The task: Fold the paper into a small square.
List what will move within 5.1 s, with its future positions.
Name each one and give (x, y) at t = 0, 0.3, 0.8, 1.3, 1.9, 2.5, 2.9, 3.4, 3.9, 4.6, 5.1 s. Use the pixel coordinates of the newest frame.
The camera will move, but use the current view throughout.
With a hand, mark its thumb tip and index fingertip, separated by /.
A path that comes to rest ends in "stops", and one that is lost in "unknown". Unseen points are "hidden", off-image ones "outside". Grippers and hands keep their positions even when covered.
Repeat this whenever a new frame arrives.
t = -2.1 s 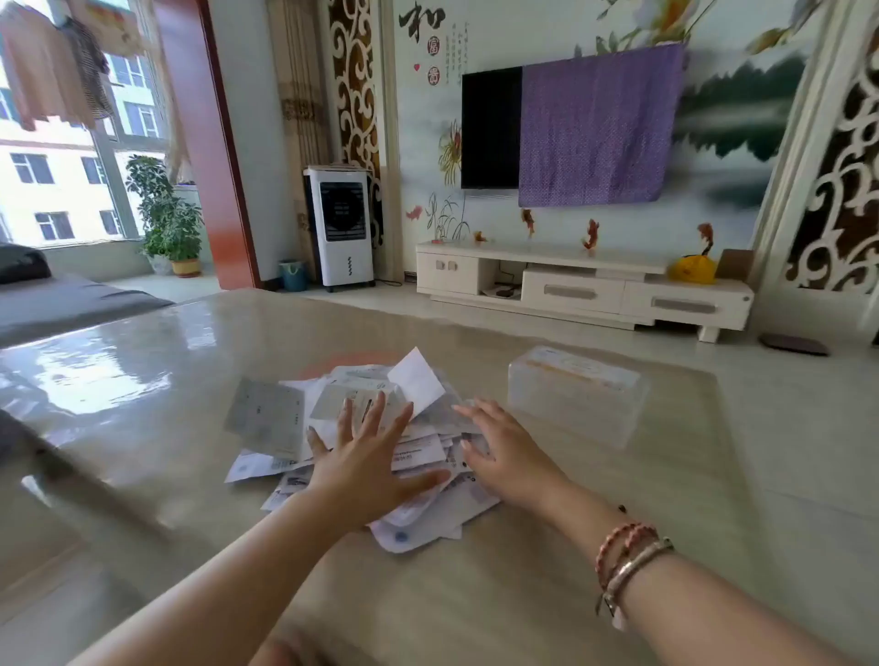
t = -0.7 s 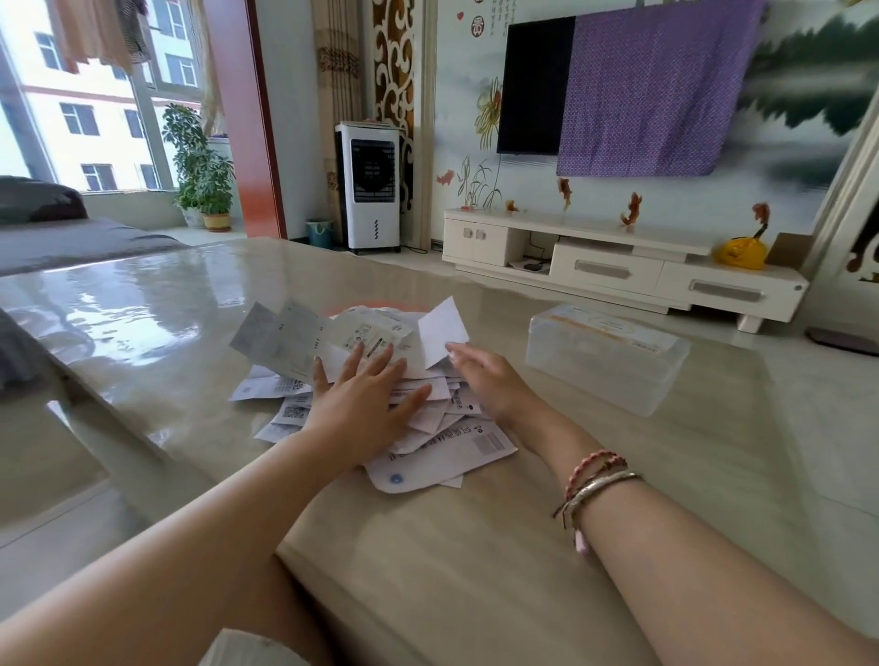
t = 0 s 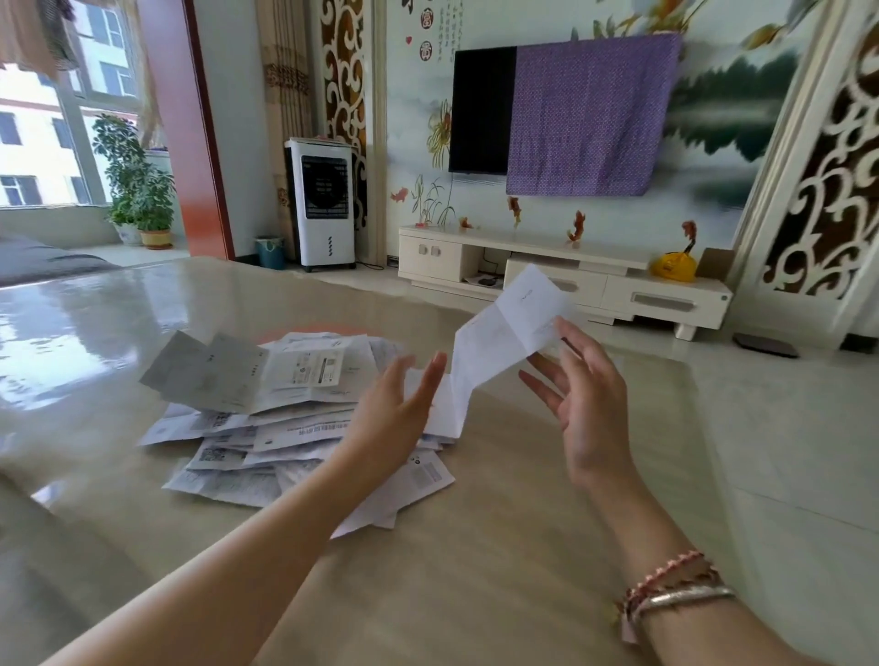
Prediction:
white vivo accordion leaflet: (488, 346) (505, 329) (474, 357) (481, 375) (483, 388) (461, 435) (472, 452) stops
grey-white folded leaflet: (282, 384) (282, 384) (282, 384) (282, 384) (282, 384) (296, 377) (289, 369) (389, 400) (410, 393) (465, 434) (466, 413)
small printed label card: (305, 368) (305, 368) (305, 368) (305, 368) (318, 376) (331, 385) (342, 360) (461, 385) (493, 403) (421, 428) (443, 442)
left hand: (445, 354)/(429, 357) (476, 358)/(448, 346) (450, 382)/(411, 356) (467, 396)/(472, 369) (368, 374)/(367, 348) (340, 403)/(309, 350) (328, 381)/(320, 368) (423, 419)/(434, 405) (460, 444)/(456, 441) (376, 435)/(380, 442) (394, 449)/(396, 459)
right hand: (566, 346)/(560, 316) (588, 345)/(573, 322) (543, 362)/(517, 351) (475, 391)/(487, 384) (508, 389)/(500, 353) (484, 424)/(477, 397) (440, 427)/(426, 416) (472, 382)/(454, 389) (467, 409)/(446, 392) (486, 431)/(467, 423) (470, 448)/(480, 399)

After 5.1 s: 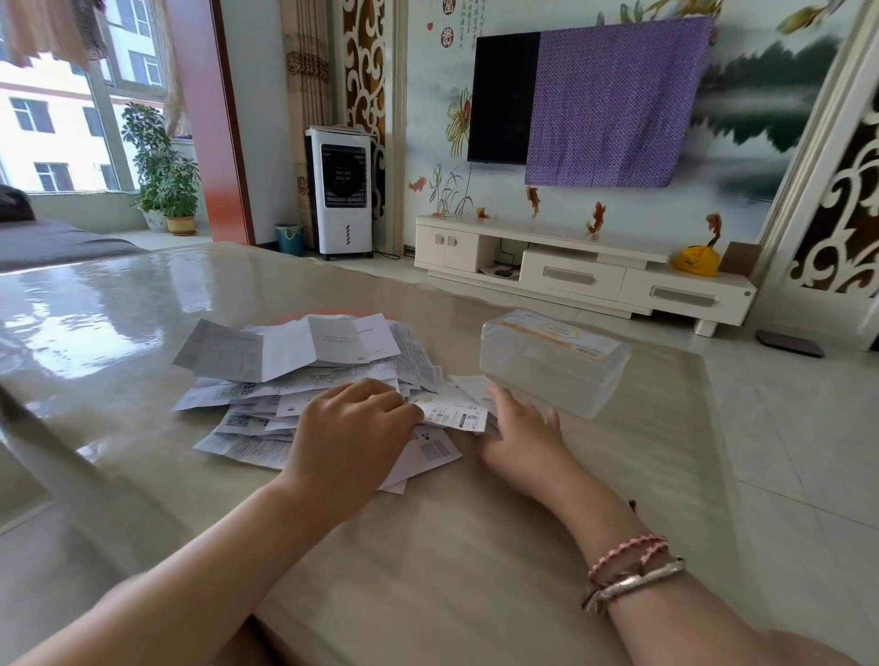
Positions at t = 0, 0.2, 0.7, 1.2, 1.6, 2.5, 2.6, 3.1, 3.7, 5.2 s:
grey-white folded leaflet: (474, 391) (480, 393) (482, 417) (482, 417) (482, 417) (482, 417) (482, 417) hidden hidden hidden
small printed label card: (450, 412) (450, 410) (399, 371) (363, 397) stops
white accordion leaflet with QR code: (287, 347) (287, 347) (309, 341) (307, 329) (426, 299) (489, 349) (500, 365) (486, 407) (490, 407) (614, 381)
clear plastic box: (555, 360) (555, 360) (555, 360) (555, 360) (555, 360) (555, 360) (555, 360) (555, 360) (555, 360) (535, 342)
left hand: (405, 422)/(407, 432) (410, 410)/(409, 425) (326, 358)/(336, 359) (301, 342)/(316, 325) (382, 331)/(410, 302) (461, 354)/(456, 319) (464, 363)/(452, 326) (478, 420)/(472, 407) (486, 410)/(470, 391) (586, 371)/(567, 319)
right hand: (477, 426)/(489, 381) (481, 407)/(473, 381) (445, 372)/(417, 356) (402, 376)/(381, 374) (448, 298)/(413, 314) (506, 356)/(515, 332) (520, 355)/(519, 347) (491, 412)/(510, 388) (513, 413)/(501, 407) (633, 395)/(640, 387)

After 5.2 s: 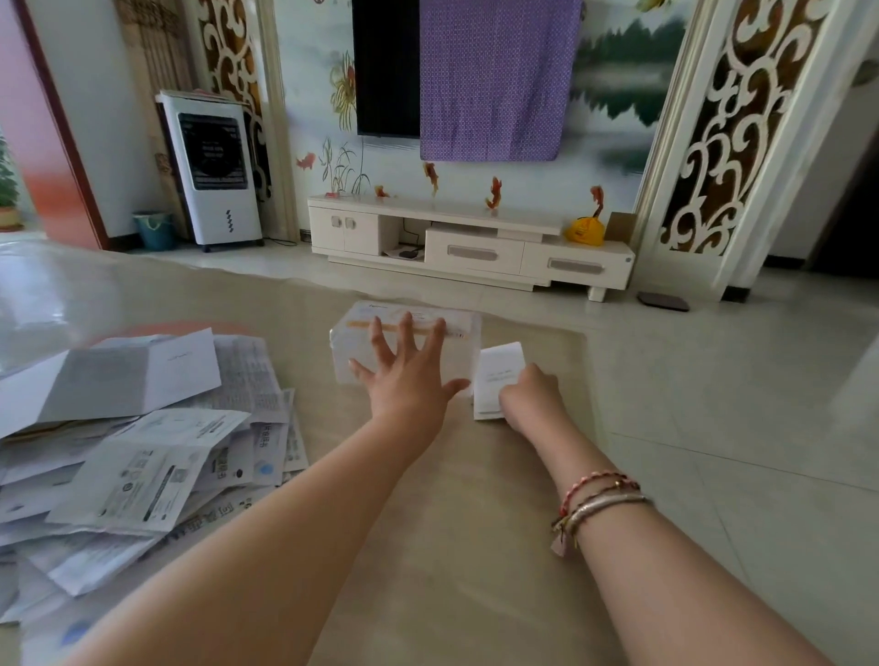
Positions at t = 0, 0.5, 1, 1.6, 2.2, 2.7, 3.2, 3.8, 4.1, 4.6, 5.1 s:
small printed label card: (148, 467) (148, 467) (148, 467) (148, 467) (148, 467) (148, 467) (148, 467) (148, 467) (148, 467) (181, 453) (215, 429)
white accordion leaflet with QR code: (497, 379) (495, 400) (495, 400) (495, 400) (495, 400) (495, 400) hidden hidden hidden hidden hidden
long white accordion leaflet: (89, 383) (89, 383) (147, 369) (131, 321) (271, 268) (362, 268) (391, 374) (518, 377) (505, 371) (496, 376) (486, 381)
left hand: (464, 374)/(439, 315) (325, 377)/(306, 307) outside outside (86, 301)/(118, 361) (300, 376)/(306, 427) (329, 353)/(387, 382) (372, 394)/(369, 385) (277, 396)/(266, 365) (235, 447)/(145, 387) (238, 411)/(252, 419)
right hand: (516, 393)/(525, 381) (439, 384)/(445, 355) (157, 386)/(197, 353) (145, 298)/(120, 295) (361, 265)/(330, 247) (464, 284)/(445, 264) (429, 390)/(400, 371) (540, 400)/(557, 403) (521, 377)/(537, 376) (463, 388)/(471, 382) (279, 425)/(278, 422)

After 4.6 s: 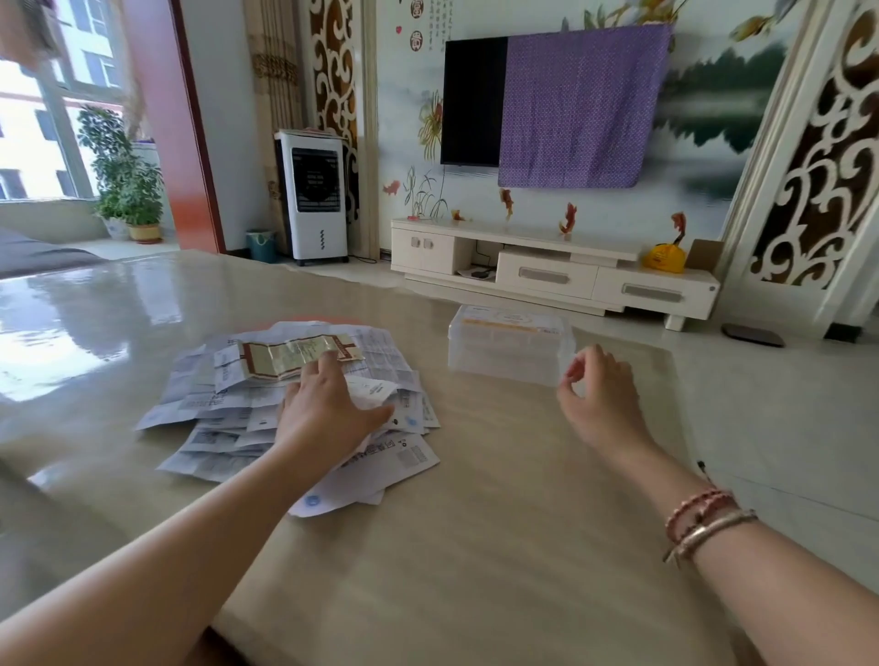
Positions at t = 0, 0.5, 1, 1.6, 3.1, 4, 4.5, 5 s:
small printed label card: (364, 398) (416, 372) (527, 408) (590, 379) stops
gold and brown bordered paper: (297, 356) (297, 356) (297, 356) (297, 356) (418, 366) (511, 457) stops
left hand: (395, 401)/(332, 353) (437, 359)/(421, 376) (508, 388)/(495, 412) (520, 397)/(532, 395) (373, 433)/(348, 372) (483, 451)/(457, 472) (498, 453)/(505, 430) (486, 438)/(484, 435)
right hand: (567, 376)/(574, 372) (446, 379)/(445, 376) (557, 391)/(567, 386) (603, 389)/(607, 369) (422, 371)/(417, 369) (537, 446)/(547, 454) (512, 478)/(508, 450) (534, 447)/(539, 455)

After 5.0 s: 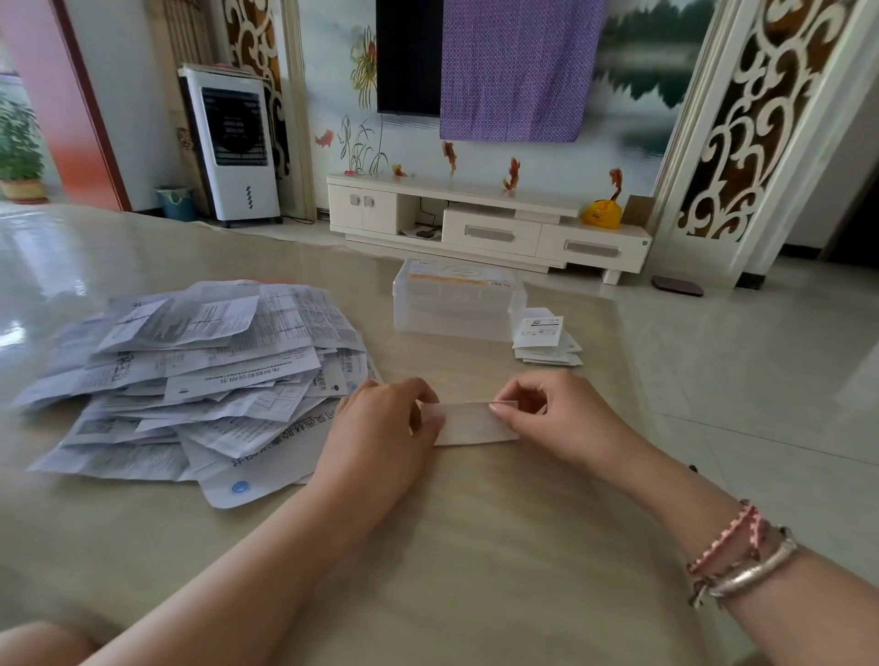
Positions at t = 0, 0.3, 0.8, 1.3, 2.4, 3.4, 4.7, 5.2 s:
gold and brown bordered paper: (468, 423) (470, 429) (457, 433) (461, 441) (448, 439) (385, 342) stops
white printed instruction sheet: (183, 317) (183, 317) (183, 317) (183, 317) (183, 317) (203, 315) (460, 419) (463, 443)
left hand: (440, 401)/(437, 397) (448, 410)/(460, 390) (457, 419)/(463, 415) (452, 440)/(448, 425) (411, 392)/(415, 400) (249, 338)/(222, 308) (445, 435)/(419, 455) (447, 434)/(450, 405)
right hand: (491, 406)/(496, 414) (486, 428)/(480, 402) (519, 436)/(484, 436) (464, 444)/(460, 388) (467, 448)/(441, 436) (397, 335)/(369, 331) (488, 418)/(504, 440) (481, 436)/(502, 415)

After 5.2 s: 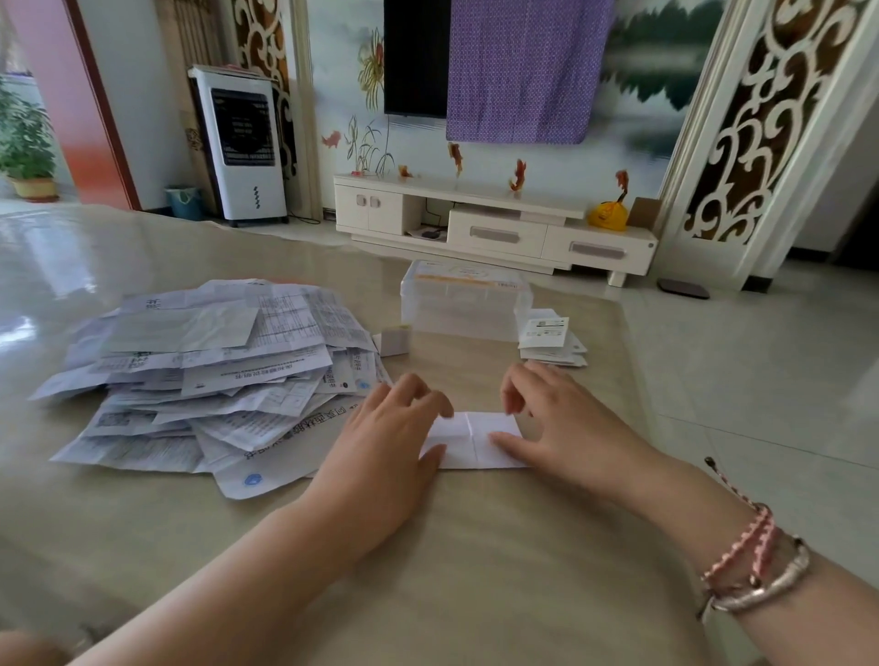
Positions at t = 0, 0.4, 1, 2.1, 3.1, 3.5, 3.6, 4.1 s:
white printed instruction sheet: (471, 439) (477, 439) (475, 423) (440, 433) (433, 429) (433, 383) (430, 364) (426, 335)
small off-white printed slip: (183, 328) (183, 328) (183, 328) (183, 328) (183, 328) (210, 326) (207, 324) (237, 329)
left hand: (454, 431)/(457, 403) (478, 457)/(467, 426) (450, 406)/(445, 371) (415, 413)/(422, 394) (315, 340)/(332, 338) (245, 342)/(232, 321) (238, 341)/(226, 328) (269, 339)/(248, 326)
right hand: (487, 434)/(508, 414) (494, 455)/(480, 436) (490, 416)/(486, 380) (448, 434)/(461, 405) (440, 445)/(412, 416) (428, 384)/(416, 377) (425, 364)/(432, 375) (441, 353)/(423, 338)

